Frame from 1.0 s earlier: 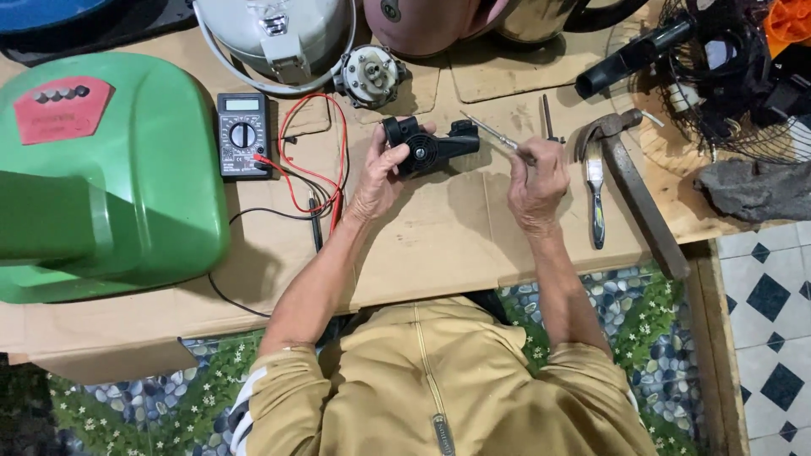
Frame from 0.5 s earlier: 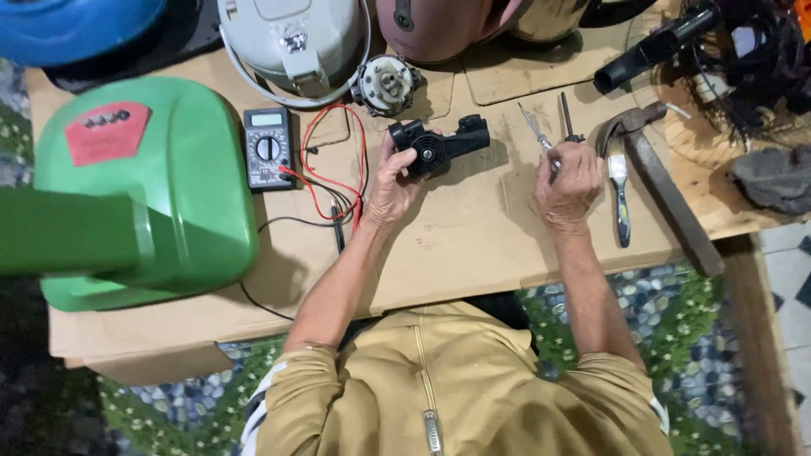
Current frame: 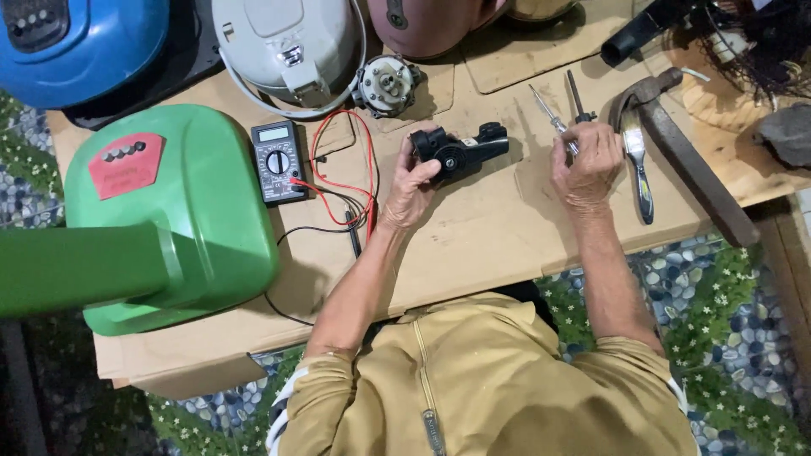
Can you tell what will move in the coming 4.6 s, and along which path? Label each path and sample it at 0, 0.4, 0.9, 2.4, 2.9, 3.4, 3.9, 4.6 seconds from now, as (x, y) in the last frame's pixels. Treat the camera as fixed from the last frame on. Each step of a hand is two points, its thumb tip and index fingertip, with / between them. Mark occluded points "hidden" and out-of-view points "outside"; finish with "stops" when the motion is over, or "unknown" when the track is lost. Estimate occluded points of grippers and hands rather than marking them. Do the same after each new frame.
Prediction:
black plastic fan neck joint: (459, 151) (456, 150) (451, 147) (439, 153) (433, 150) (430, 149) (437, 147) (431, 138)
thin clear-handled tester screwdriver: (555, 120) (595, 117) (597, 110) (592, 123) stops
black-handled screwdriver: (582, 111) (582, 111) (582, 111) (560, 157) (490, 182) (486, 184) (507, 164) (496, 166)
left hand: (443, 162)/(431, 125) (441, 158)/(429, 121) (433, 151)/(423, 118) (409, 145)/(413, 122) (407, 141)/(408, 122) (415, 140)/(407, 119) (419, 156)/(414, 107) (389, 121)/(448, 116)
right hand: (562, 133)/(569, 138) (595, 129)/(610, 131) (596, 126)/(607, 132) (563, 196)/(558, 167) (507, 203)/(506, 180) (503, 205)/(502, 180) (528, 179)/(522, 166) (511, 188)/(505, 182)

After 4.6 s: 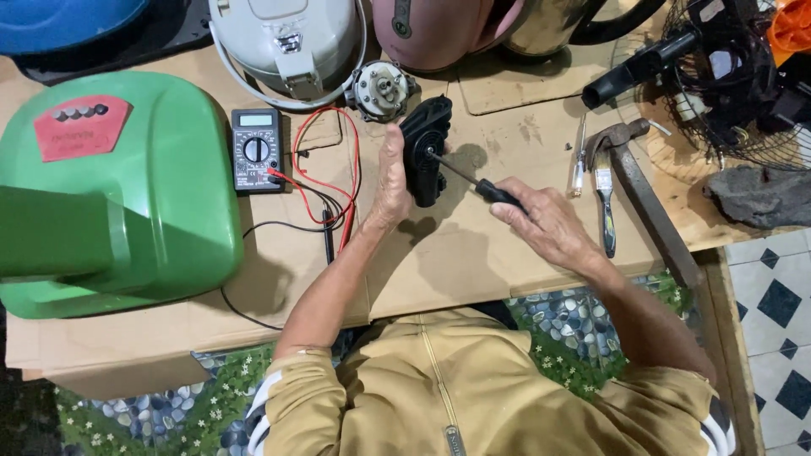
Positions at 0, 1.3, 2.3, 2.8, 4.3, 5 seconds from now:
black plastic fan neck joint: (426, 149) (432, 158) (432, 158) (431, 161) (455, 167) (450, 162)
black-handled screwdriver: (482, 186) (488, 194) (495, 194) (493, 182) (496, 171) (507, 192)
left hand: (387, 126)/(445, 130) (419, 135)/(438, 134) (436, 146)/(434, 123) (417, 133)/(435, 134) (435, 133)/(457, 147) (416, 141)/(465, 158)
right hand: (495, 209)/(489, 202) (499, 218)/(508, 220) (507, 212)/(501, 194) (504, 201)/(503, 182) (523, 185)/(511, 176) (533, 200)/(520, 197)

